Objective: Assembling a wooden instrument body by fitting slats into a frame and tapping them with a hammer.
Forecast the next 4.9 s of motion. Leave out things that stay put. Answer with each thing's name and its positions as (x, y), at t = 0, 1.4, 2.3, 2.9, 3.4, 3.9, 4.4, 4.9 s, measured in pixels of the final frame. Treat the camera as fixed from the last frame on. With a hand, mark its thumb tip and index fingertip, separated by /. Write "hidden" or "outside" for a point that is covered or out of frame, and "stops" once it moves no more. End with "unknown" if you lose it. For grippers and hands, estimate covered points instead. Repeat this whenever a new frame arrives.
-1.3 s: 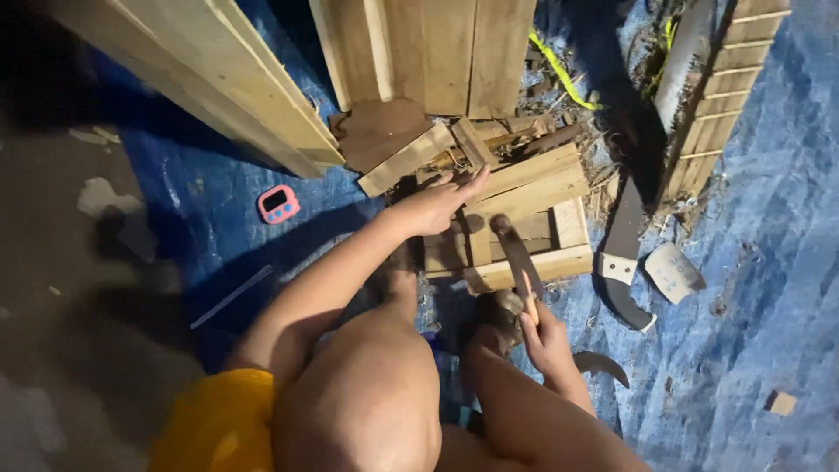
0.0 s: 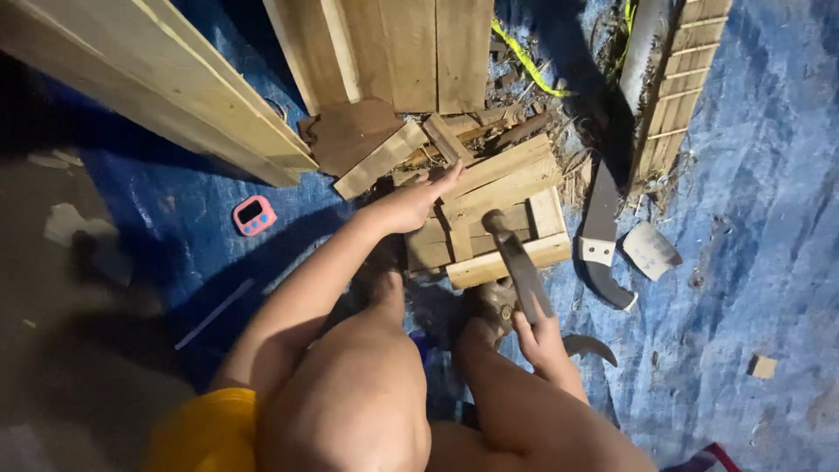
claw hammer: (527, 291) (531, 276) (507, 292) (515, 299) (500, 306) (496, 298) (533, 298) (532, 295)
small slatted wooden frame: (505, 214) (504, 223) (506, 227) (506, 229) (503, 231) stops
left hand: (424, 212)/(460, 164) (446, 238)/(457, 222) (435, 250)/(467, 171) (430, 242)/(471, 171) (426, 224)/(468, 172) (423, 218)/(461, 177) (442, 241)/(461, 188) (453, 223)/(450, 179)
right hand: (515, 313)/(519, 326) (530, 295)/(521, 326) (510, 311)/(508, 324) (514, 317)/(514, 325) (496, 319)/(501, 325) (499, 313)/(503, 325) (528, 323)/(519, 343) (525, 318)/(516, 341)

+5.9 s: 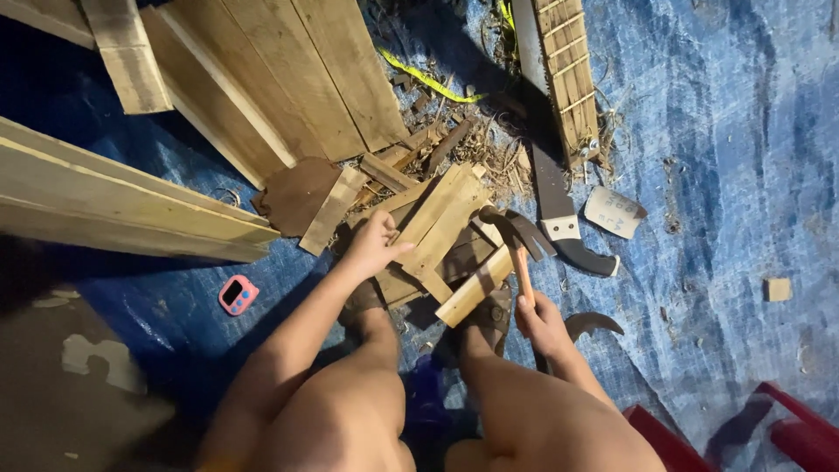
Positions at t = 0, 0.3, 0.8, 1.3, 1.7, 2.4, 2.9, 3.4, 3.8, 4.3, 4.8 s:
claw hammer: (523, 273) (525, 269) (528, 268) (527, 265) (525, 266) (525, 268) (522, 269) (496, 284) (462, 291) (466, 288) (476, 296)
small slatted wooden frame: (459, 241) (459, 242) (461, 249) (453, 239) (451, 239) stops
left hand: (413, 246)/(391, 225) (414, 249)/(401, 235) (410, 245)/(398, 237) (403, 252)/(384, 232) (403, 261)/(393, 250) (406, 255)/(393, 245) (401, 251)/(382, 241) (378, 231)/(375, 211) (380, 226)/(382, 217) stops
right hand: (518, 295)/(516, 321) (523, 292)/(518, 318) (525, 295)/(520, 322) (527, 293)/(521, 320) (526, 292)/(520, 318) (524, 293)/(519, 320) (522, 294)/(518, 321) (502, 306)/(503, 331) (473, 306)/(475, 315) (477, 306)/(481, 318) (478, 309)/(481, 321)

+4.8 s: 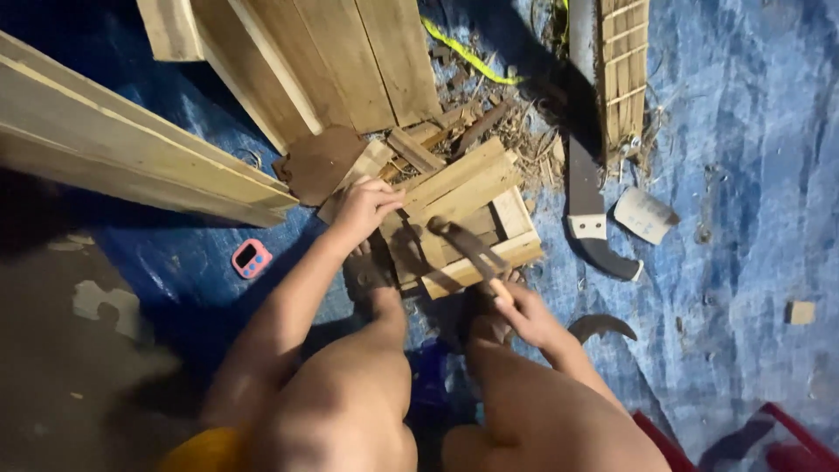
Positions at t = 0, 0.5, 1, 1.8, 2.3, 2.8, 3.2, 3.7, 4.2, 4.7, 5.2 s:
claw hammer: (496, 285) (501, 300) (498, 290) (500, 285) (510, 289) (526, 288) (529, 286) (549, 281) (559, 279) (566, 272) (559, 268)
small slatted wooden frame: (472, 218) (471, 216) (471, 211) (472, 216) (470, 214) (469, 217) (475, 217) (460, 199) (444, 196) (446, 205) (436, 211)
left hand: (401, 205)/(404, 197) (402, 204)/(406, 194) (401, 201)/(405, 192) (399, 202)/(403, 195) (397, 201)/(401, 196) (401, 194)/(405, 189) (476, 177)/(464, 151) (436, 151)/(430, 144) (385, 163)/(386, 168) (410, 197)/(389, 184) (393, 197)/(365, 196)
right hand: (497, 297)/(497, 310) (490, 309)/(500, 326) (493, 307)/(505, 314) (507, 303)/(512, 316) (505, 306)/(512, 318) (519, 300)/(522, 315) (531, 308)/(528, 333) (548, 304)/(539, 332) (560, 305)/(544, 331) (565, 300)/(548, 326) (555, 298)/(545, 323)

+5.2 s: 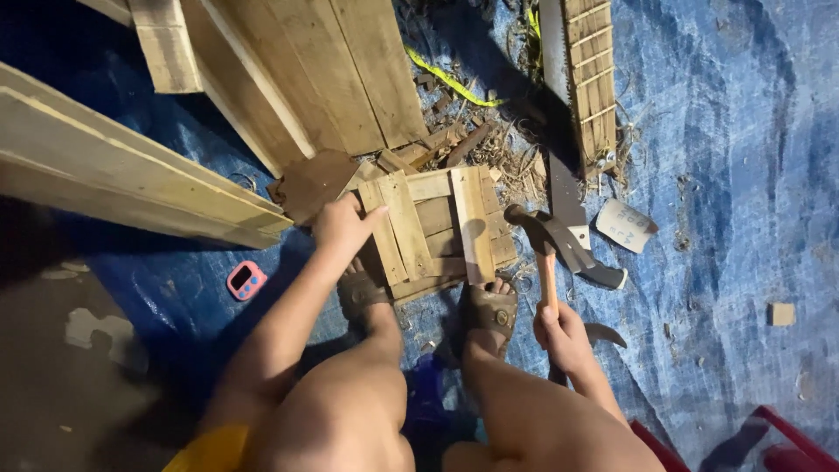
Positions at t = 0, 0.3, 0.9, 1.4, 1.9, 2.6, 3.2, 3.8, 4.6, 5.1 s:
claw hammer: (547, 277) (492, 258) (466, 234) (482, 235) (564, 240) (572, 246) (555, 201) (555, 83) (552, 123) (552, 141)
small slatted wooden frame: (427, 227) (435, 229) (431, 222) (432, 219) (436, 217) (439, 246) (447, 251) (452, 246) (444, 247) (444, 247)
left hand: (386, 214)/(359, 214) (419, 271)/(409, 250) (422, 272)/(423, 261) (401, 247)/(385, 222) (403, 212)/(374, 195) (382, 229)/(377, 226) (395, 237)/(386, 235) (400, 245)/(393, 241) (377, 234)/(377, 234) (358, 220)/(342, 204)
right hand: (544, 306)/(536, 331) (496, 284)/(509, 299) (468, 259)/(479, 276) (484, 262)/(498, 282) (557, 266)/(558, 294) (566, 272)/(562, 304) (550, 221)/(543, 234) (541, 130)/(555, 126) (571, 154)/(575, 126) (575, 191)/(579, 173)

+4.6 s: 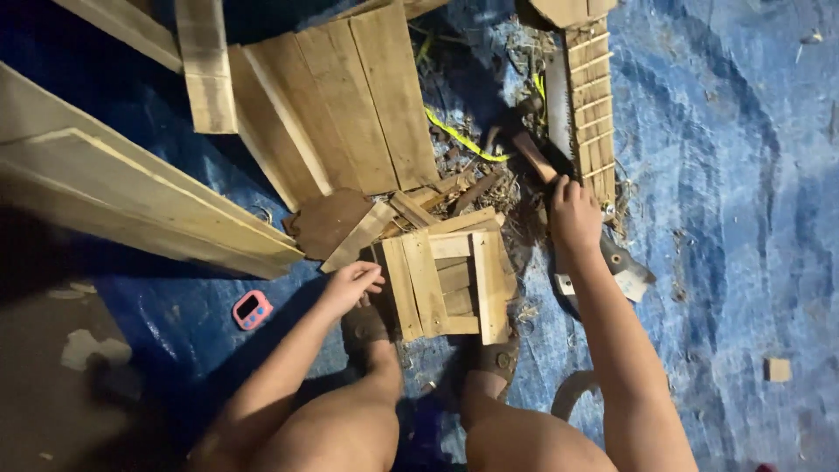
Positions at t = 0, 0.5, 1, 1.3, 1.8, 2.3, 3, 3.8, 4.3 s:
small slatted wooden frame: (446, 286) (446, 286) (446, 286) (446, 286) (446, 286) (446, 286) (437, 279) (437, 268) (434, 261)
pale wooden slat: (359, 237) (358, 235) (358, 238) (352, 221) (458, 263) (450, 276) (441, 276) (444, 264) (444, 264)
left hand: (375, 269)/(376, 268) (358, 254)/(344, 238) (347, 262)/(335, 250) (333, 240)/(332, 235) (433, 295)/(435, 273) (397, 265)/(378, 254) (397, 294)/(387, 298) (392, 284)/(393, 283) (378, 254)/(371, 250)
right hand: (561, 200)/(565, 175) (565, 234)/(569, 218) (572, 267)/(580, 250) (574, 262)/(584, 246) (475, 271)/(473, 264) (460, 286)/(466, 285) (457, 290)/(453, 259) (492, 270)/(503, 253) (473, 310)/(462, 277)

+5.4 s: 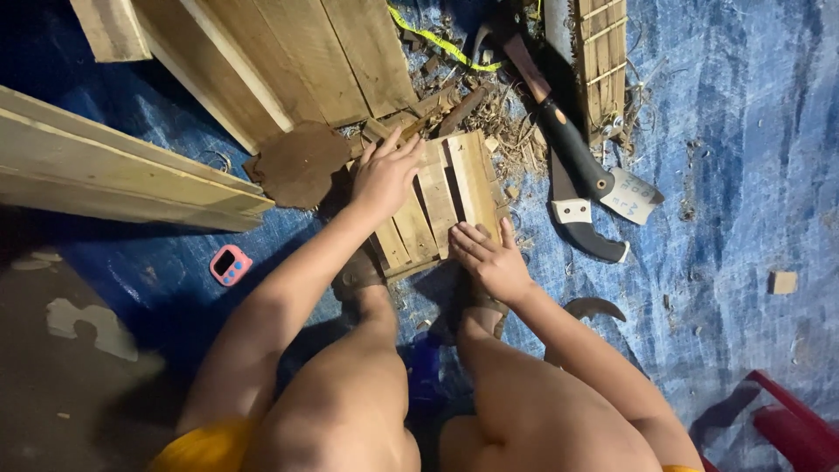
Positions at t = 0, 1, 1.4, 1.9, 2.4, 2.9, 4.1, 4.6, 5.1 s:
thin wooden slat: (419, 110) (419, 110) (419, 110) (419, 110) (419, 110) (430, 103) (376, 115) (425, 193) (421, 211)
left hand: (416, 171)/(425, 143) (425, 171)/(431, 142) (430, 205)/(408, 152) (433, 219)/(390, 166) (427, 220)/(400, 165) (417, 116)/(418, 97) (341, 62)/(346, 89) (406, 140)/(400, 155) (407, 179)/(395, 173)
right hand: (461, 253)/(450, 242) (465, 257)/(462, 239) (461, 258)/(450, 238) (450, 265)/(457, 236) (450, 253)/(454, 234) (461, 252)/(469, 232) (512, 239)/(512, 229) (462, 253)/(463, 236) (444, 270)/(446, 268)

